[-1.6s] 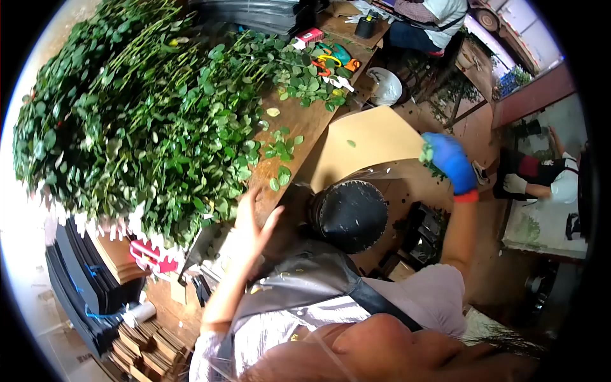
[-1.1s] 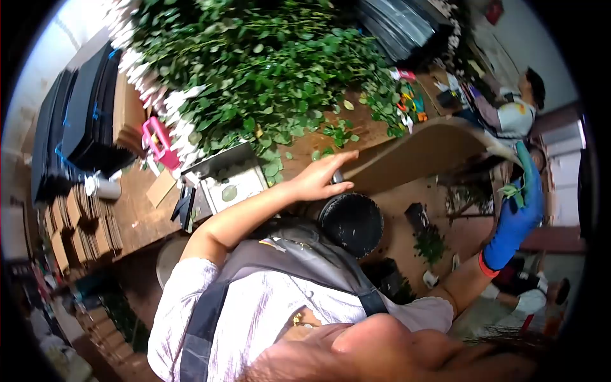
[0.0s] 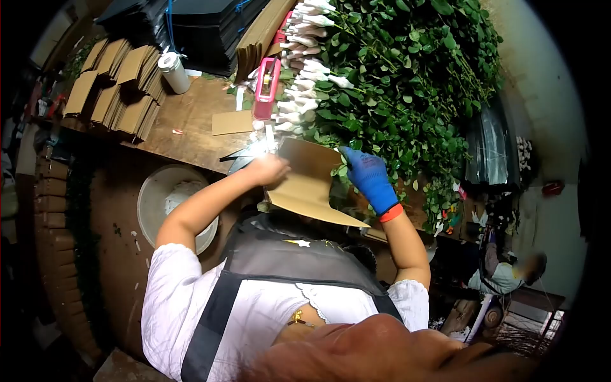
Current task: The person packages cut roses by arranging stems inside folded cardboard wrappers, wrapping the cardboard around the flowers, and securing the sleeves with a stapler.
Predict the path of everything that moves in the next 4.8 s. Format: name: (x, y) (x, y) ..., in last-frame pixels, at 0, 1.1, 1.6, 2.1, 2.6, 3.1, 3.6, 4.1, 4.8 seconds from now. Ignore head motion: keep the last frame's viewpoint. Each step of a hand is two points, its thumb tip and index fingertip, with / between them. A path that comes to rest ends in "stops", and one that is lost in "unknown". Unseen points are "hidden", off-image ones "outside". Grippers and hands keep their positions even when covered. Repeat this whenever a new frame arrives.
large corrugated cardboard wrapper: (307, 183) (302, 166) (308, 165) (313, 180) (304, 180) (302, 182) (304, 178) stops
small cardboard rectangle: (232, 122) (232, 122) (224, 130) (270, 160) (243, 139) (219, 121) (216, 111) stops
small cardboard rectangle: hidden hidden hidden (295, 168) (297, 182) (294, 181) (292, 184) (310, 183) (310, 183)
small sprig of leaves: (342, 172) hidden hidden hidden hidden hidden hidden (314, 192) (314, 192)
left hand: (288, 175)/(281, 168) (292, 206)/(306, 173) (296, 185)/(306, 171) (292, 187)/(297, 177) (277, 166)/(276, 167) (224, 132)/(215, 128) (282, 190)/(288, 178) stops
right hand: (351, 165)/(341, 149) (275, 204)/(272, 189) (235, 132)/(234, 128) (303, 173)/(302, 171) (305, 185)/(307, 189) (305, 184)/(308, 189) (297, 184)/(302, 193) (298, 210)/(293, 200) (395, 153)/(395, 145)

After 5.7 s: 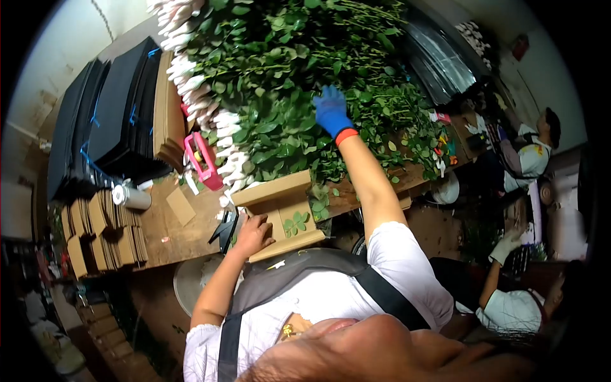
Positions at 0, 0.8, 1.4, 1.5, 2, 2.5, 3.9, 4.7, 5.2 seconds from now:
leafy rose with pale bud: hidden (319, 156) (328, 215) (327, 214) (328, 211) hidden hidden hidden hidden
leafy rose with pale bud: hidden hidden hidden hidden (332, 102) (327, 208) hidden hidden hidden
leafy rose with pale bud: hidden hidden hidden hidden hidden hidden hidden (306, 190) (320, 207)
left hand: (271, 241)/(269, 225) (274, 241)/(269, 217) (275, 241)/(272, 231) (275, 242)/(273, 232) (274, 242)/(271, 232) (276, 240)/(270, 213) (274, 233)/(269, 218) (269, 223)/(262, 215) (270, 222)/(262, 209)
right hand: (322, 107)/(318, 98) (352, 157)/(336, 148) (338, 149)/(333, 139) (331, 116)/(327, 105) (362, 97)/(353, 83) (353, 203)/(346, 199) (343, 165)/(339, 154) (349, 167)/(337, 165) (346, 193)/(342, 190)

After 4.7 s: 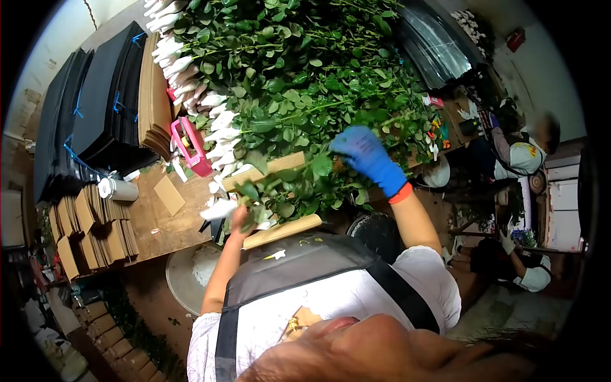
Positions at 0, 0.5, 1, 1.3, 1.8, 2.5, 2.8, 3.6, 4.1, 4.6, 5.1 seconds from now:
leafy rose with pale bud: (301, 174) (314, 190) hidden hidden hidden hidden hidden hidden hidden hidden hidden
leafy rose with netted bud: hidden hidden hidden hidden hidden (300, 87) (297, 111) hidden hidden hidden hidden
right hand: (346, 149)/(334, 147) (340, 176)/(335, 173) (322, 124)/(316, 109) (330, 158)/(327, 153) (317, 113)/(313, 99) (317, 64)/(318, 52) (331, 101)/(326, 97) (321, 106)/(315, 98) (320, 67)/(311, 64) (313, 80)/(299, 71) (324, 134)/(324, 128)

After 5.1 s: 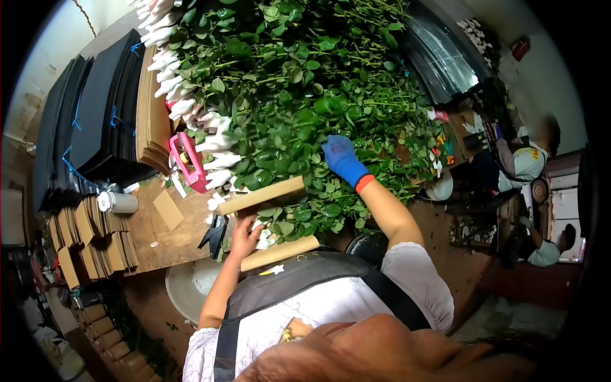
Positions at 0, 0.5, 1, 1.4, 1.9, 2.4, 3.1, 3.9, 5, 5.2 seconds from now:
leafy rose with large pink bloom: hidden (305, 128) (259, 110) (256, 152) (292, 206) (271, 206) (267, 203) stops
bunch of white foam bud nets: hidden hidden hidden hidden hidden hidden hidden (216, 225) (229, 245) (230, 255)
left hand: (262, 227)/(256, 216) (262, 228)/(256, 217) (259, 224)/(253, 213) (262, 227)/(256, 216) (262, 225)/(256, 218) (262, 226)/(250, 218) (237, 217)/(238, 217) (226, 225)/(225, 231) (217, 233)/(221, 241) (231, 241)/(227, 246)
right hand: (325, 153)/(325, 147) (320, 122)/(320, 112) (300, 111)/(280, 103) (282, 138)/(267, 136) (347, 191)/(338, 182) (280, 210)/(283, 200) (280, 209)/(284, 196) (279, 215)/(287, 204) (284, 217)/(286, 201) (269, 227)/(269, 215)

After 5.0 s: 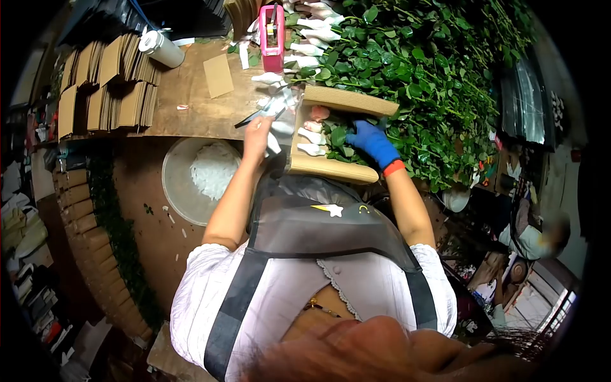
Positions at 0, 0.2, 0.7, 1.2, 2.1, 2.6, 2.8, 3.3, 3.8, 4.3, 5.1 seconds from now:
leafy rose with large pink bloom: (329, 117) (329, 117) (329, 117) (329, 117) (329, 117) (329, 117) (329, 117) (329, 117) (325, 115) (385, 133) (524, 270)
bunch of white foam bud nets: (276, 136) (271, 147) (275, 140) (290, 149) hidden hidden hidden hidden hidden hidden hidden
left hand: (270, 118)/(270, 128) (281, 133)/(272, 137) (273, 123)/(275, 130) (301, 140)/(299, 144) (312, 155)/(299, 112) (313, 143)/(304, 114) (313, 143)/(308, 120) (314, 135)/(308, 126) (318, 125)/(309, 118) (314, 126)/(307, 114) (312, 126)/(305, 113)
right hand: (345, 136)/(352, 123) (343, 135)/(345, 124) (330, 148)/(335, 139) (324, 153)/(328, 148) (325, 143)/(329, 137) (323, 141)/(326, 134) (322, 137)/(327, 130) (328, 132)/(332, 122) (327, 134)/(332, 124) (385, 134)/(387, 127) (529, 283)/(534, 286)

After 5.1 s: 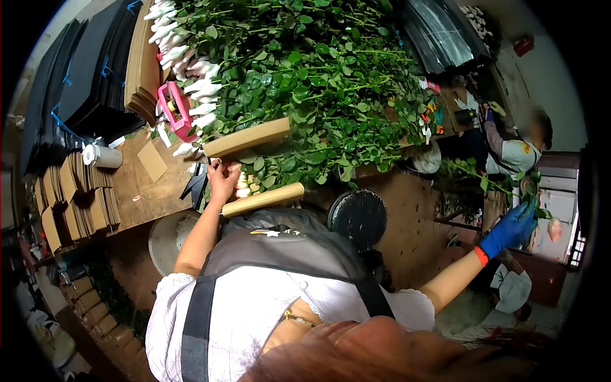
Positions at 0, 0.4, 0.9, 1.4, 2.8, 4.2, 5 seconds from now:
long-stemmed rose with pale bud: hidden hidden (283, 100) (302, 144) (365, 183) (258, 161) (248, 161)
white foam bud net: hidden hidden (193, 132) (245, 158) (370, 292) (358, 261) (358, 261)
right hand: (524, 200)/(532, 198) (409, 130)/(409, 118) (354, 77)/(347, 70) (370, 127)/(367, 120) (344, 206)/(356, 199) (250, 169)/(246, 157) (241, 173)/(243, 163)

